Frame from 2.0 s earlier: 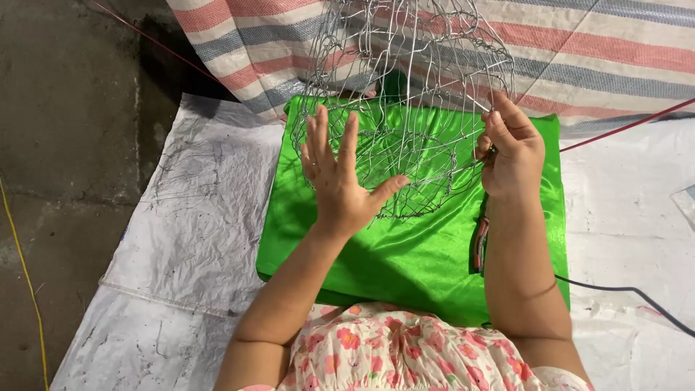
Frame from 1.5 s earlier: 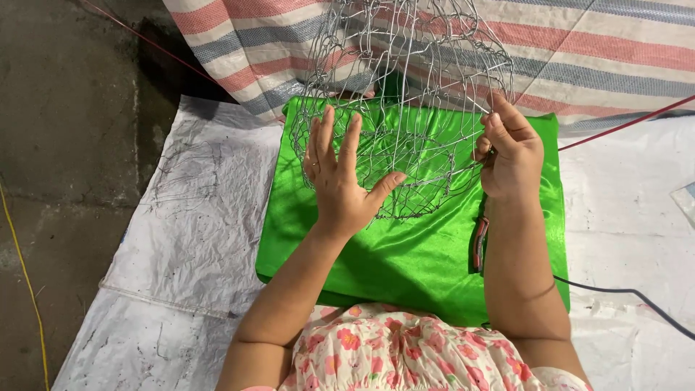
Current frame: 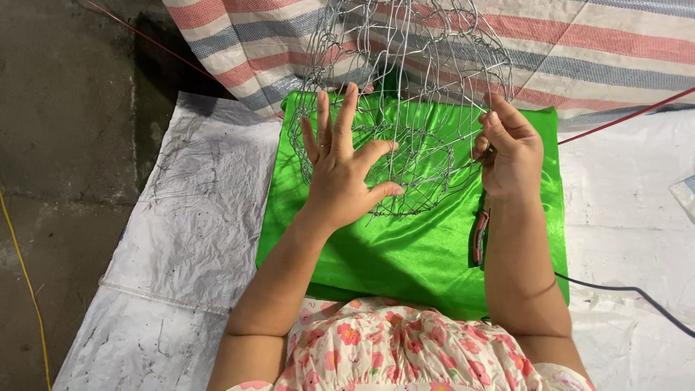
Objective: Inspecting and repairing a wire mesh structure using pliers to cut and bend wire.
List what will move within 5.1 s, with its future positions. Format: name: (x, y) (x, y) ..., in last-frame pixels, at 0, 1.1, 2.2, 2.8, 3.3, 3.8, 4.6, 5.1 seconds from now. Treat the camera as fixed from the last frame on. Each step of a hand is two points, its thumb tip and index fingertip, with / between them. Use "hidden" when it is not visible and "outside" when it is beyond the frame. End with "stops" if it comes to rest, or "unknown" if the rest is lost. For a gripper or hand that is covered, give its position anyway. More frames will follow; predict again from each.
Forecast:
silver wire mesh basket: (402, 96) (405, 141) (415, 161) (415, 162) (412, 158) stops
left hand: (408, 188)/(394, 147) (405, 226)/(398, 223) (408, 234)/(405, 228) (422, 212)/(418, 202) (413, 206)/(410, 202) (410, 203)/(422, 199) (413, 206)/(419, 195) (431, 218)/(416, 199)
right hand: (493, 114)/(498, 95) (466, 210)/(471, 194) (468, 204)/(462, 180) (449, 203)/(433, 188) (443, 200)/(435, 199) (433, 211)/(429, 196) (453, 156)/(452, 145) (497, 179)/(487, 176)

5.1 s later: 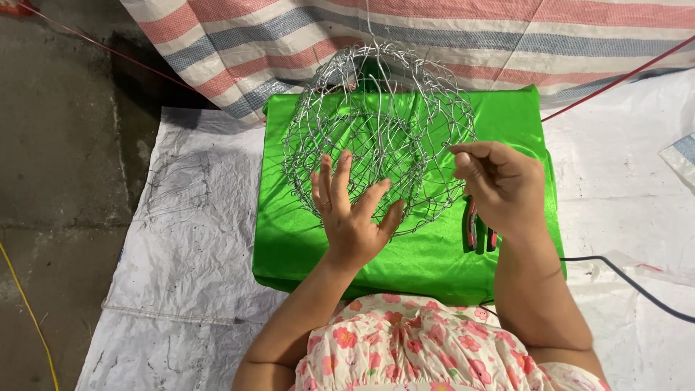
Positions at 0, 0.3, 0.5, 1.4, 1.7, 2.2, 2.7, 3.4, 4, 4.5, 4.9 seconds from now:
right hand: (464, 154)/(455, 152) (458, 150)/(454, 143) (448, 144)/(443, 138) (417, 118)/(402, 99) (416, 122)/(403, 99) (432, 206)/(430, 200) (432, 206)/(436, 203) (425, 131)/(411, 119) (420, 137)/(405, 120) (427, 138)/(415, 138) (443, 144)/(433, 141)

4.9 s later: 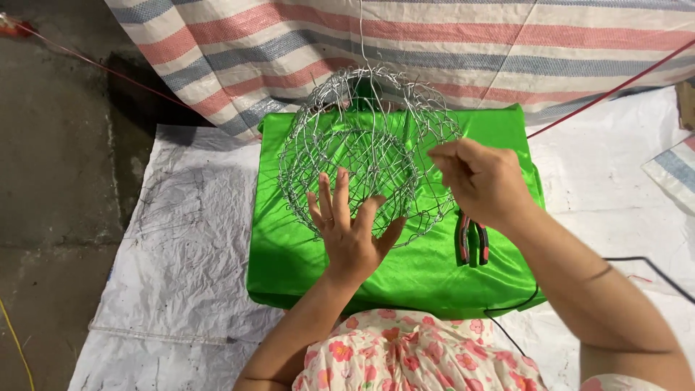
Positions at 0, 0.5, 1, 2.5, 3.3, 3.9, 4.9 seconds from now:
left hand: (408, 219)/(382, 201) (412, 219)/(387, 200) (415, 216)/(386, 200) (411, 215)/(384, 199) (416, 222)/(386, 204) (415, 222)/(387, 204) (423, 227)/(389, 205)
right hand: (440, 159)/(431, 156) (435, 187)/(421, 164) (431, 167)/(415, 158) (458, 143)/(436, 140) (423, 168)/(430, 154) (417, 150)/(421, 151) (434, 181)/(424, 171)

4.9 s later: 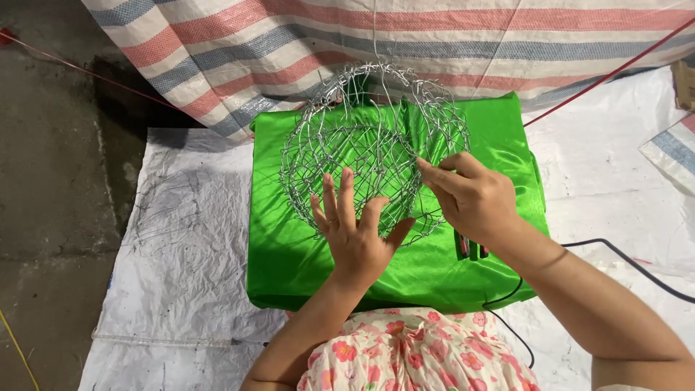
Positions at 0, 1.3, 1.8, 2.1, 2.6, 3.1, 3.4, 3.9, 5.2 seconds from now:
silver wire mesh basket: (375, 155) (374, 155) (375, 155) (376, 156) (375, 156) (371, 159) (369, 158) (378, 157) (385, 167)
left hand: (421, 222)/(386, 201) (414, 160)/(394, 145) (397, 154)/(388, 138) (393, 158)/(391, 144) (394, 158)/(393, 145) (400, 158)/(391, 154) (403, 161)/(392, 158) (401, 172)/(397, 168) (363, 95)/(360, 68)
right hand: (430, 175)/(420, 165) (412, 170)/(404, 161) (406, 176)/(398, 168) (402, 174)/(396, 168) (413, 173)/(407, 161) (394, 168)/(401, 121) (399, 175)/(405, 121) (417, 172)/(418, 165) (406, 175)/(396, 160)

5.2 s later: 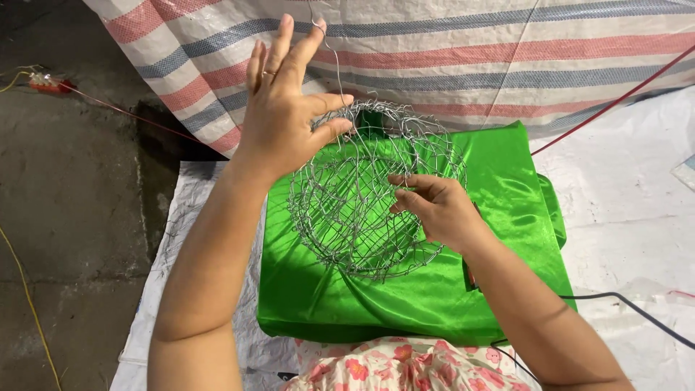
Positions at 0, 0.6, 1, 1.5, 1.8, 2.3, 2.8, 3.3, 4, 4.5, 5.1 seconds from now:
silver wire mesh basket: (378, 188) (377, 190) (376, 185) (362, 180) (362, 183) (354, 188) (358, 192) (368, 191) stops
left hand: (353, 122)/(349, 98) (351, 127)/(362, 113) (340, 113)/(341, 98) (425, 264)/(395, 208) (404, 245)/(386, 204) (417, 243)/(393, 199) (404, 235)/(395, 198) (410, 230)/(409, 199) (419, 235)/(392, 182) (419, 231)/(396, 180) (418, 225)/(392, 179)
right hand: (400, 195)/(391, 181) (394, 191)/(390, 196) (402, 195)/(395, 179) (411, 165)/(400, 163) (414, 163)/(408, 164) (400, 165)/(407, 176) (397, 181)/(409, 179) (421, 195)/(419, 181) (420, 197)/(430, 159) (428, 177)/(427, 174) (410, 176)/(414, 175)

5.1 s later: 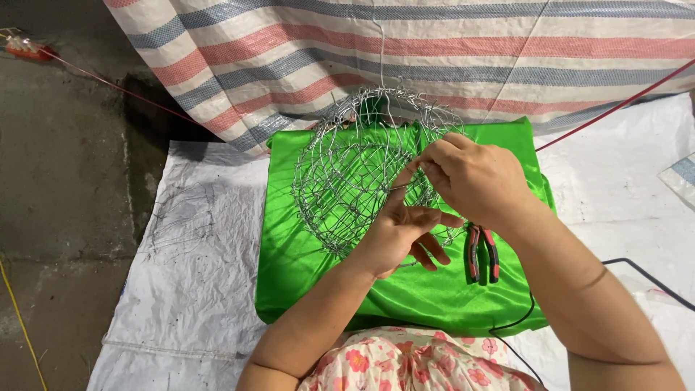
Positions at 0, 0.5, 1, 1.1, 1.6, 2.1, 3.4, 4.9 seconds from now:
left hand: (437, 212)/(408, 168) (428, 199)/(419, 163) (420, 191)/(418, 164) (420, 190)/(418, 162) (428, 211)/(421, 184) (421, 205)/(429, 189) (422, 212)/(422, 203) (410, 187)/(408, 153)
right hand: (430, 164)/(434, 163) (431, 176)/(426, 162) (425, 180)/(427, 163) (423, 180)/(427, 165) (441, 163)/(440, 154) (433, 174)/(429, 185) (418, 173)/(413, 173) (426, 170)/(429, 168)

